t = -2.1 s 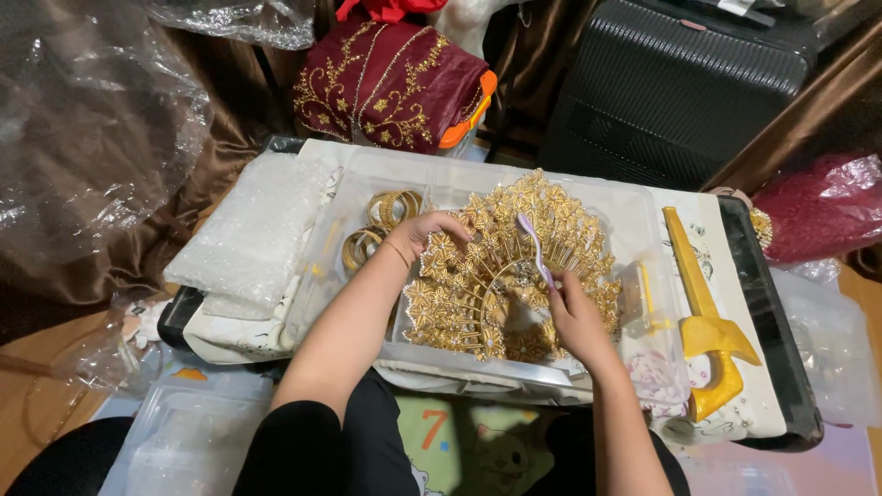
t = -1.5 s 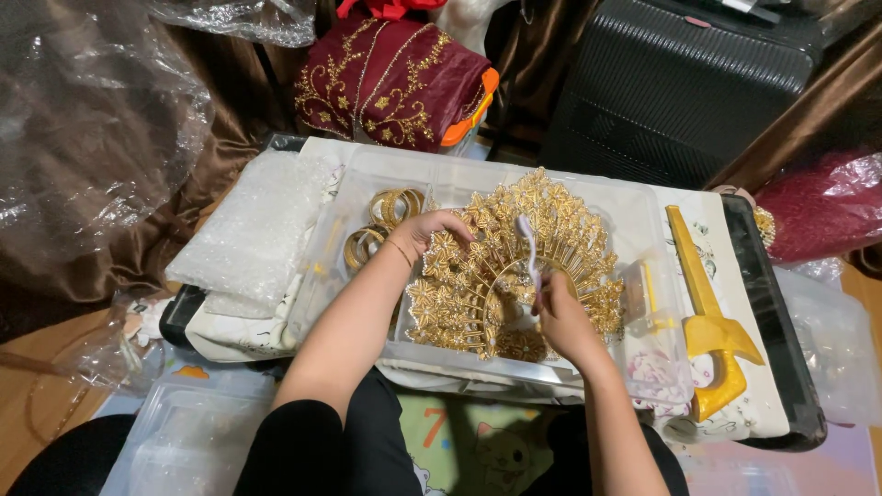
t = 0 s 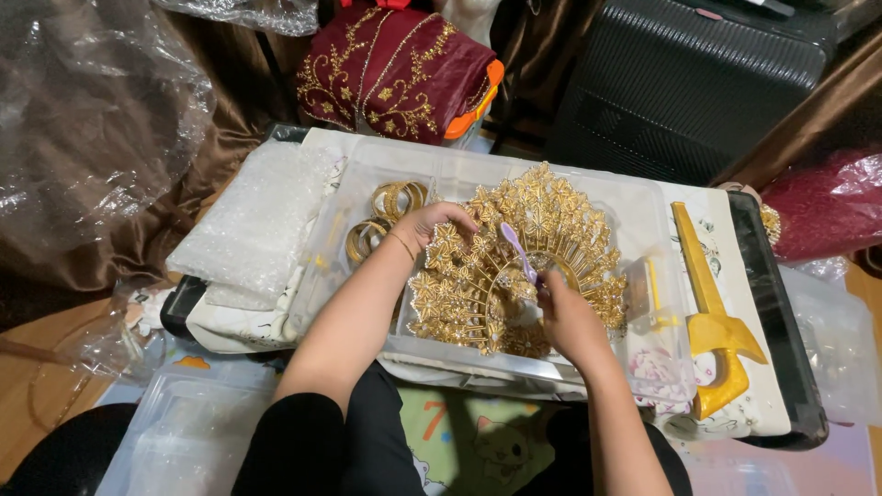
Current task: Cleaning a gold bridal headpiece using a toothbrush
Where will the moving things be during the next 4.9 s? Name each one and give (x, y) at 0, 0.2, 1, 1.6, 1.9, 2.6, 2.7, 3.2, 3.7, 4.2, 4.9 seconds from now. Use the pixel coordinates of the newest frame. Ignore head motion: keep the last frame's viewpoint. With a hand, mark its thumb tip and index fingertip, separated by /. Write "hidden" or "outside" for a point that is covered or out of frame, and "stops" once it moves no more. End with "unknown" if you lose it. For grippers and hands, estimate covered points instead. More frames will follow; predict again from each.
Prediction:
purple and white toothbrush: (522, 256) (513, 263) (506, 264) (509, 268) (544, 239) (531, 237) (539, 232) (537, 237) (529, 233) (551, 230) (533, 230)
left hand: (472, 225)/(475, 229) (470, 222)/(471, 224) (465, 211)/(467, 211) (467, 208)/(470, 210) (468, 213)/(475, 216) (470, 217)/(474, 219) (469, 216)/(474, 218) (471, 221)/(475, 222) stops
right hand: (541, 303)/(534, 285) (541, 312)/(530, 292) (537, 308)/(530, 291) (549, 313)/(536, 293) (558, 288)/(554, 268) (558, 280)/(550, 259) (564, 279)/(555, 259) (571, 284)/(558, 257) (562, 273)/(552, 254) (578, 273)/(569, 250) (571, 273)/(560, 251)

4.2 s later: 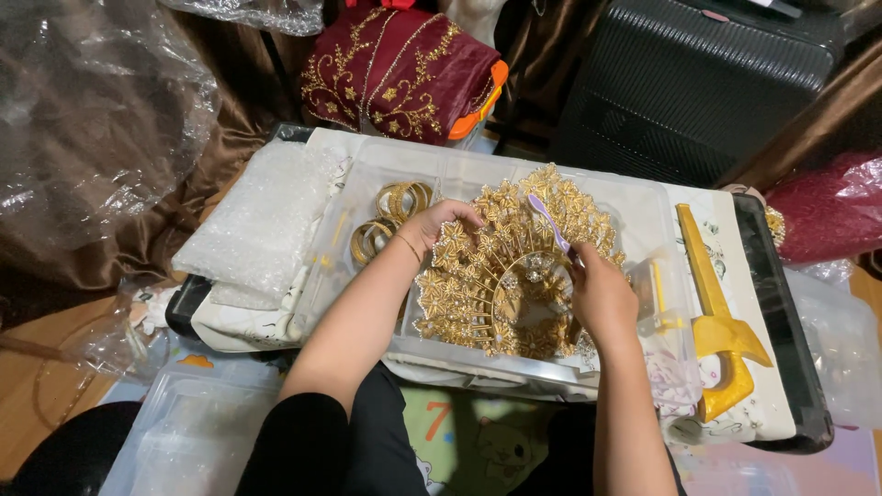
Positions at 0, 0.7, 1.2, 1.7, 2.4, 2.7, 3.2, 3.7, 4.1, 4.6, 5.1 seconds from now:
purple and white toothbrush: (554, 229) (536, 229) (535, 223) (528, 214) (544, 227) (528, 235) (529, 221) (522, 221) (509, 227) (517, 235) (525, 260)
left hand: (475, 220)/(478, 223) (475, 224)/(475, 225) (476, 229)/(478, 233) (473, 224)/(476, 231) (471, 226)/(475, 233) (473, 219)/(476, 226) (465, 184)/(476, 191) (465, 196)/(479, 188) (466, 212)/(484, 190) (466, 206)/(480, 188) (465, 188)/(475, 188)
right hand: (581, 272)/(572, 250) (574, 273)/(563, 250) (561, 268)/(552, 241) (554, 263)/(543, 233) (573, 272)/(564, 244) (569, 272)/(555, 246) (562, 268)/(554, 238) (548, 265)/(543, 238) (542, 270)/(531, 246) (553, 275)/(538, 253) (567, 286)/(554, 266)

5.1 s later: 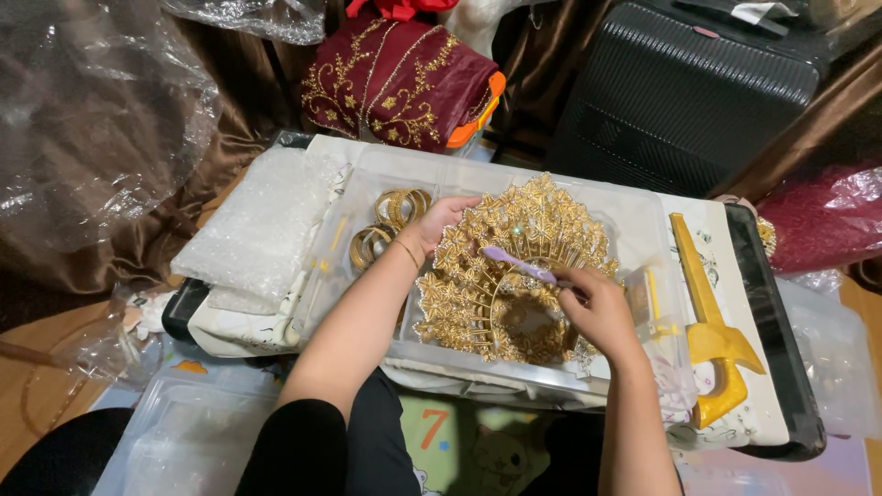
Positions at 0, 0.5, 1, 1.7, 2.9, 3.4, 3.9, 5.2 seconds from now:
purple and white toothbrush: (524, 267) (536, 262) (579, 235) (529, 219) (518, 200) (507, 216) (502, 226) (549, 255)
left hand: (464, 196)/(475, 195) (467, 204)/(477, 197) (477, 211)/(485, 202) (482, 213)/(488, 209) (479, 218)/(490, 211) (482, 214)/(484, 222) (479, 222)/(490, 212) (464, 216)/(470, 214)
right hand: (566, 294)/(553, 274) (573, 289)/(563, 273) (582, 271)/(579, 263) (519, 255)/(524, 250) (535, 236)/(531, 218) (533, 243)/(523, 226) (533, 242)/(520, 225) (569, 278)/(571, 283)

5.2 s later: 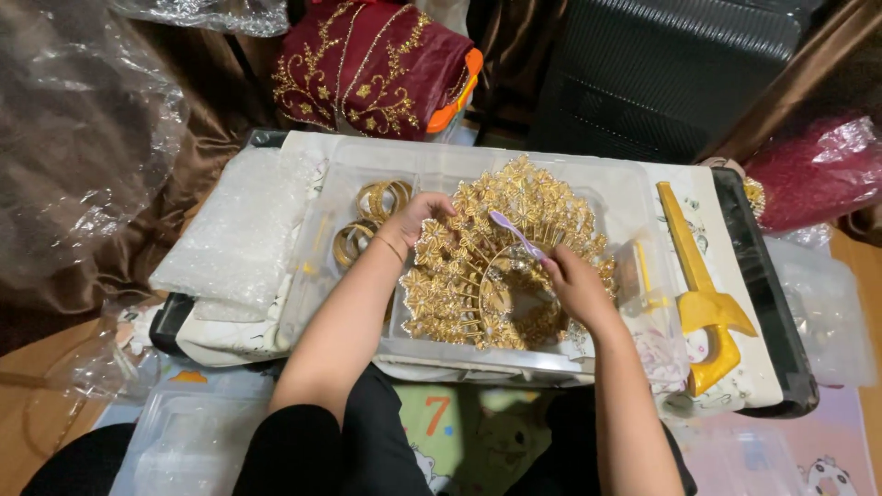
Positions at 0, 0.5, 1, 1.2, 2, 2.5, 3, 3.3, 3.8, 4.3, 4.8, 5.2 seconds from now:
purple and white toothbrush: (522, 240) (522, 242) (518, 235) (515, 235) (530, 227) (528, 226) (516, 226) (514, 215) (525, 208) (516, 200) (513, 201) (511, 209)
right hand: (544, 261)/(547, 266) (536, 266)/(539, 271) (543, 267)/(541, 267) (546, 267)/(542, 265) (548, 260)/(544, 261) (541, 257)/(540, 262) (539, 256)/(537, 257) (533, 247)/(533, 250) (540, 244)/(536, 245) (530, 237)/(525, 241) (522, 237)/(521, 242) (521, 241)/(518, 249)

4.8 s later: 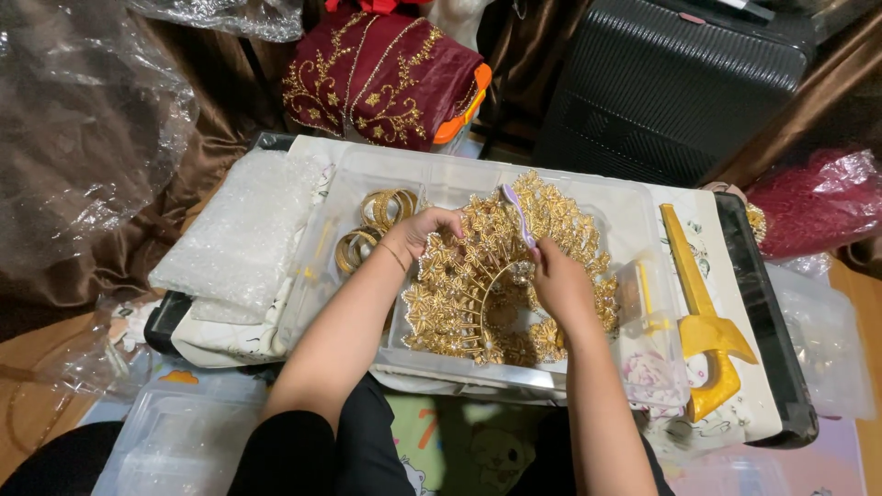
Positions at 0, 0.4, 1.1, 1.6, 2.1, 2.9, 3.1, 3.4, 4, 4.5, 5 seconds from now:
gold bridal headpiece: (507, 265) (507, 265) (506, 265) (513, 260) (514, 254) (531, 250) (527, 253) (530, 254) (531, 257) (519, 258) (514, 257)
purple and white toothbrush: (522, 218) (520, 225) (526, 236) (560, 291) (571, 263) (575, 254) (570, 257) (571, 254) (579, 259) (558, 222) (529, 238)
left hand: (446, 228)/(453, 222) (448, 230)/(457, 223) (446, 227)/(461, 217) (455, 225)/(469, 216) (459, 226)/(476, 214) (477, 205)/(482, 209) (494, 165)/(494, 172) (506, 169)/(500, 181) (488, 198)/(498, 195) stops
right hand: (530, 254)/(529, 259) (529, 258)/(526, 266) (537, 265)/(532, 272) (559, 253)/(553, 267) (550, 238)/(555, 252) (543, 241)/(552, 252) (540, 246)/(551, 256) (537, 246)/(551, 257) (545, 252)/(561, 263) (574, 247)/(573, 230) (560, 259)/(557, 244)

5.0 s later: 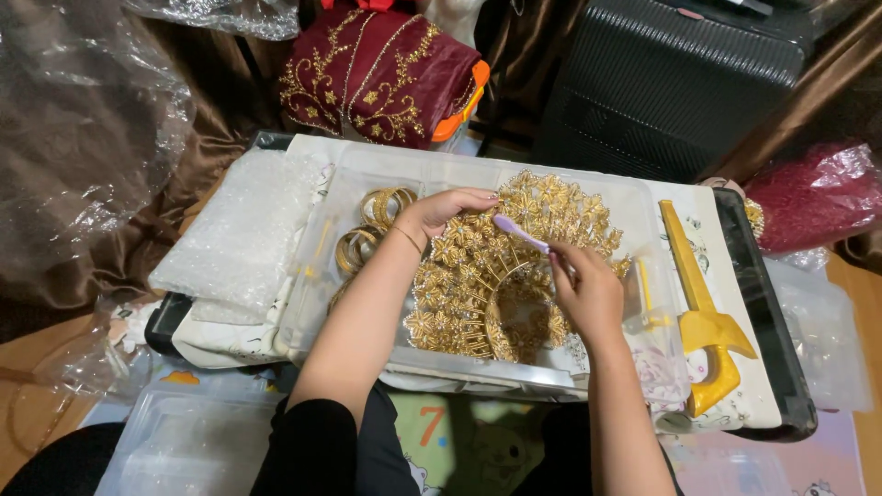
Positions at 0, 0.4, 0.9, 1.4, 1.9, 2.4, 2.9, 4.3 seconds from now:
purple and white toothbrush: (528, 238) (535, 227) (530, 240) (548, 239) (533, 241) (536, 259) (547, 236) (535, 229)
right hand: (559, 259)/(556, 245) (562, 255)/(561, 241) (560, 256)/(560, 246) (570, 258)/(573, 249) (557, 262)/(555, 252) (562, 273)/(562, 264) (569, 258)/(567, 247) (560, 259)/(560, 244)

